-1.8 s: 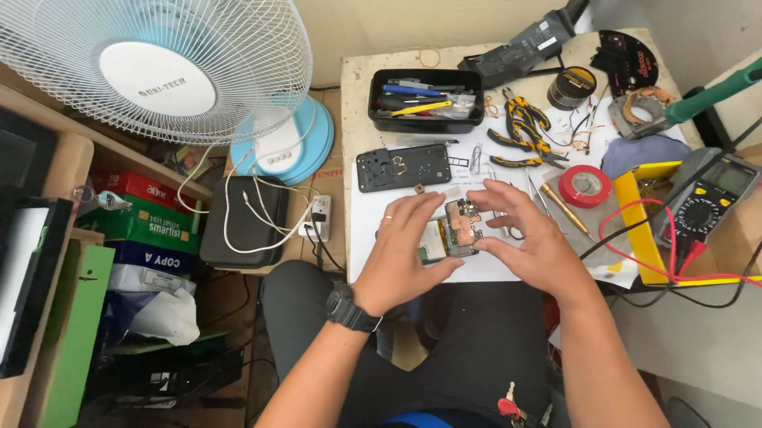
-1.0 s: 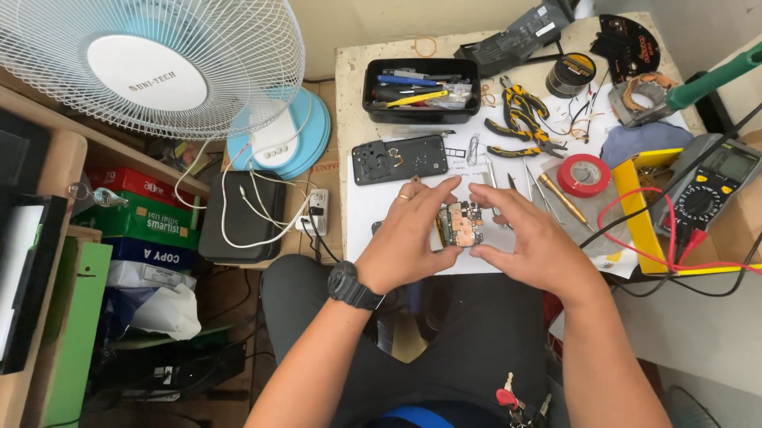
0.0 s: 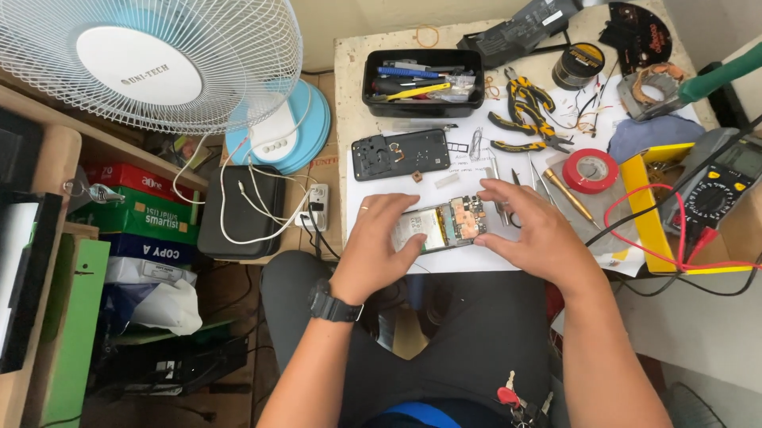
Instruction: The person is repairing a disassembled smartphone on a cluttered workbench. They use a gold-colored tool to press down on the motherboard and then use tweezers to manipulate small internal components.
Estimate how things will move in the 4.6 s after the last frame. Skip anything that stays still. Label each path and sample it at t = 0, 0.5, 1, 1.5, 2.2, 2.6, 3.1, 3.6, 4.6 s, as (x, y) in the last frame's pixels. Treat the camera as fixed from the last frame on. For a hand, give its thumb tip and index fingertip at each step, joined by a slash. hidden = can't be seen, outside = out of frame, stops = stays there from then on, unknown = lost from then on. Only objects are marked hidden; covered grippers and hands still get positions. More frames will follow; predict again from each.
left hand: (418, 239)/(418, 197) (428, 256)/(424, 206) (427, 256)/(421, 205) (431, 254)/(430, 209) (430, 253)/(427, 208) (430, 253)/(427, 208) (430, 254)/(427, 208) (435, 254)/(445, 222) (436, 254)/(448, 224)
right hand: (485, 244)/(484, 182) (484, 246)/(476, 195) (479, 246)/(472, 196) (476, 246)/(470, 199) (479, 246)/(475, 197) (478, 245)/(474, 197) (476, 246)/(470, 200) (476, 247)/(470, 215) (492, 219)/(475, 225)

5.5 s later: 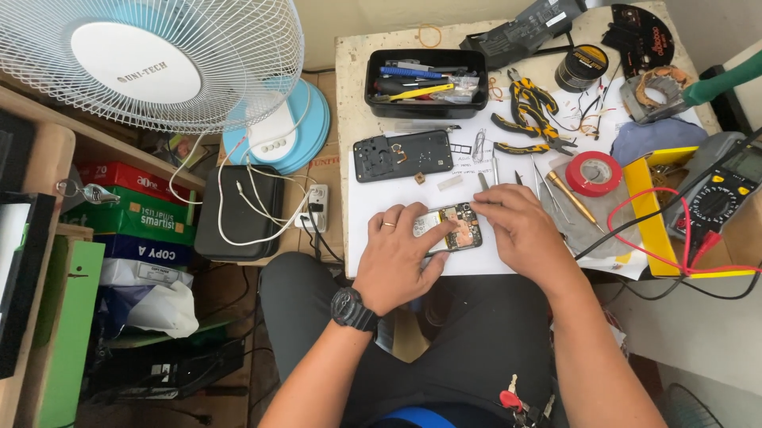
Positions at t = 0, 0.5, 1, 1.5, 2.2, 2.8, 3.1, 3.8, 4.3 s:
open smartphone chassis with battery: (429, 229) (429, 230) (429, 229) (429, 228) (428, 230) (432, 234) (432, 231) (446, 204) (435, 198)
phone motherboard with copper shielding: (462, 226) (462, 227) (462, 227) (461, 226) (461, 226) (460, 226) (458, 221) (464, 185) (460, 187)
left hand: (441, 255)/(451, 227) (442, 254)/(451, 224) (442, 254)/(451, 223) (441, 253)/(450, 223) (441, 253)/(449, 222) (436, 256)/(437, 198) (436, 256)/(430, 199) (435, 215)/(441, 197) (426, 212)/(426, 199)
right hand: (493, 216)/(470, 209) (499, 215)/(471, 207) (495, 213)/(470, 206) (498, 214)/(474, 215) (497, 217)/(472, 215) (490, 226)/(484, 218) (489, 229)/(483, 214) (453, 196)/(478, 169) (443, 207)/(481, 173)

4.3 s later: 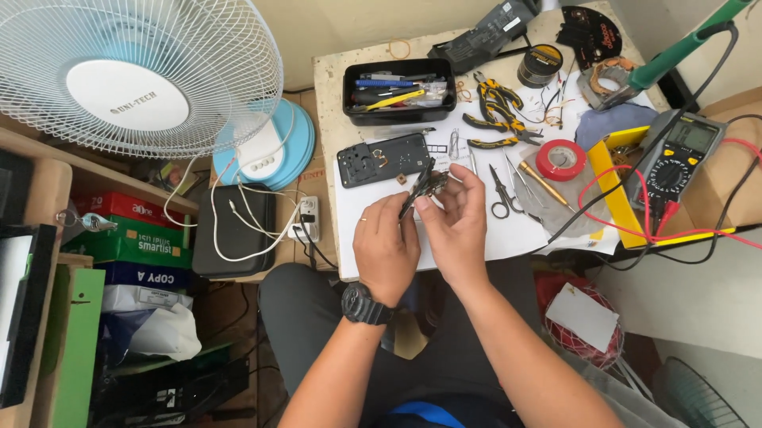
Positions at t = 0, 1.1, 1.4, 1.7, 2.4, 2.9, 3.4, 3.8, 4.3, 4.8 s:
open smartphone chassis with battery: (414, 194) (387, 211) (387, 210) (390, 214) (393, 218) (404, 217) (399, 217) (398, 223) stops
phone motherboard with copper shielding: (437, 182) (437, 176) (430, 180) (437, 179) (407, 198) (380, 194) (382, 193) (404, 181) (394, 201) (398, 197)
left hand: (407, 208)/(405, 195) (391, 210)/(380, 192) (391, 211)/(382, 195) (394, 210)/(374, 194) (381, 197)/(389, 192) (385, 215)/(397, 209) (395, 213)/(397, 207) (387, 209)/(391, 200) stops
right hand: (422, 201)/(455, 167) (445, 184)/(445, 162) (436, 192)/(439, 168) (441, 191)/(445, 167) (403, 215)/(417, 183) (377, 217)/(395, 184) (373, 214)/(395, 182) (407, 192)/(423, 158) (397, 206)/(414, 171) (389, 214)/(420, 170)

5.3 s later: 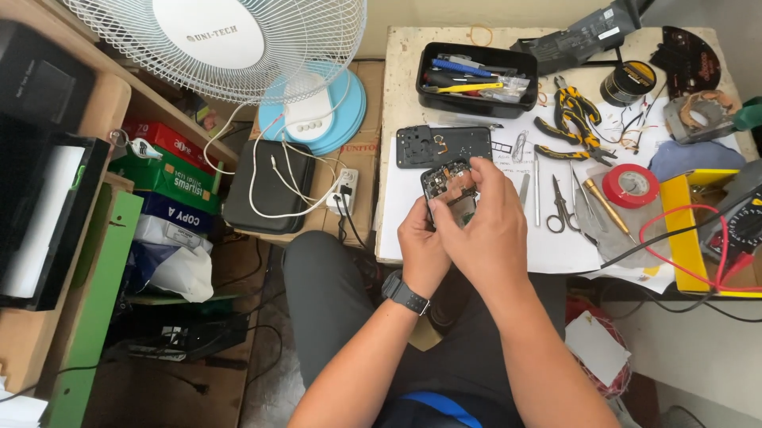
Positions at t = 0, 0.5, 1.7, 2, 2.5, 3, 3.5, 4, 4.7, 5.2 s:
open smartphone chassis with battery: (457, 212) (456, 210) (457, 209) (457, 209) (458, 217) (454, 220) (458, 227) (463, 231) stops
phone motherboard with copper shielding: (450, 183) (448, 181) (445, 180) (446, 180) (451, 184) (450, 187) (455, 193) (463, 197) stops
left hand: (446, 198)/(453, 193) (448, 202)/(453, 207) (453, 190)/(453, 214) (452, 200)/(455, 210) (451, 202)/(455, 194) (427, 196)/(448, 205) (430, 200)/(446, 220) (441, 203)/(458, 218) (443, 205)/(461, 216) (447, 200)/(466, 215)
right hand: (437, 201)/(476, 160) (432, 201)/(472, 162) (429, 201)/(450, 184) (429, 201)/(451, 183) (468, 193)/(462, 183) (469, 195)/(463, 184) (471, 195)/(478, 175) (466, 189)/(476, 166) (491, 191)/(485, 176) (489, 204)/(485, 182)

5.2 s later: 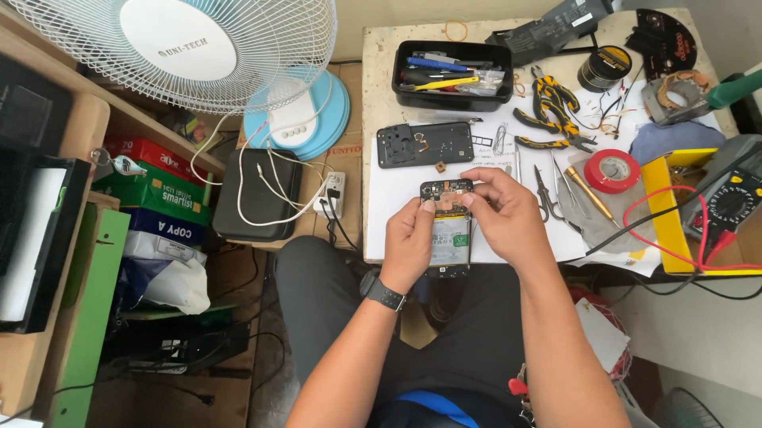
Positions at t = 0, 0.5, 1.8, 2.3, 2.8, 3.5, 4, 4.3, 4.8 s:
open smartphone chassis with battery: (449, 229) (443, 209) (437, 228) (431, 218) stops
phone motherboard with copper shielding: (448, 196) (459, 172) (461, 215) stops
left hand: (427, 197)/(447, 210) (436, 170)/(440, 167) (454, 200)/(457, 189) (447, 226)/(457, 214) (449, 231)/(456, 215) (457, 245)/(458, 216) (456, 241)/(458, 215) (453, 240)/(458, 215) (459, 237)/(459, 216)
right hand: (469, 198)/(464, 176) (494, 176)/(490, 156) (479, 227)/(469, 219) (486, 228)/(468, 222) (489, 227)/(467, 222) (493, 232)/(464, 234) (496, 230)/(469, 224) (546, 208)/(536, 197) (534, 202)/(522, 191)

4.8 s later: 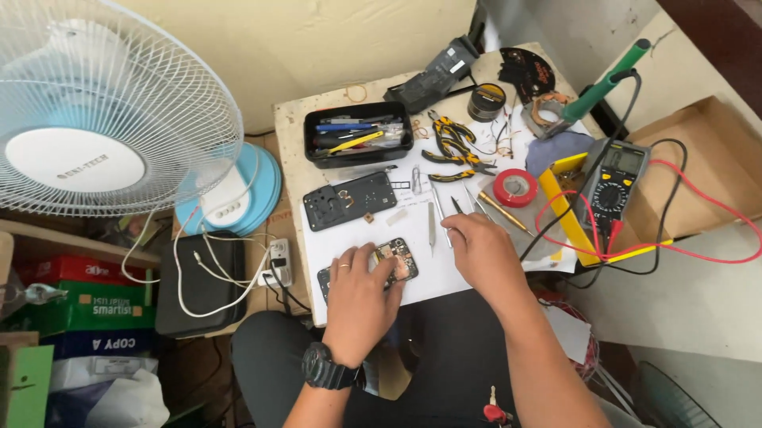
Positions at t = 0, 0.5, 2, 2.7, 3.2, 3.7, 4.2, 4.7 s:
gold precision screwdriver: (505, 213) (500, 211) (503, 208) (427, 198) (448, 200) (433, 209) stops
right hand: (456, 233)/(444, 225) (511, 214)/(496, 205) (510, 213)/(502, 201) (406, 211)/(413, 198) (425, 212)/(431, 201) (411, 219)/(416, 211) (409, 220)/(412, 213) (407, 221)/(410, 214)

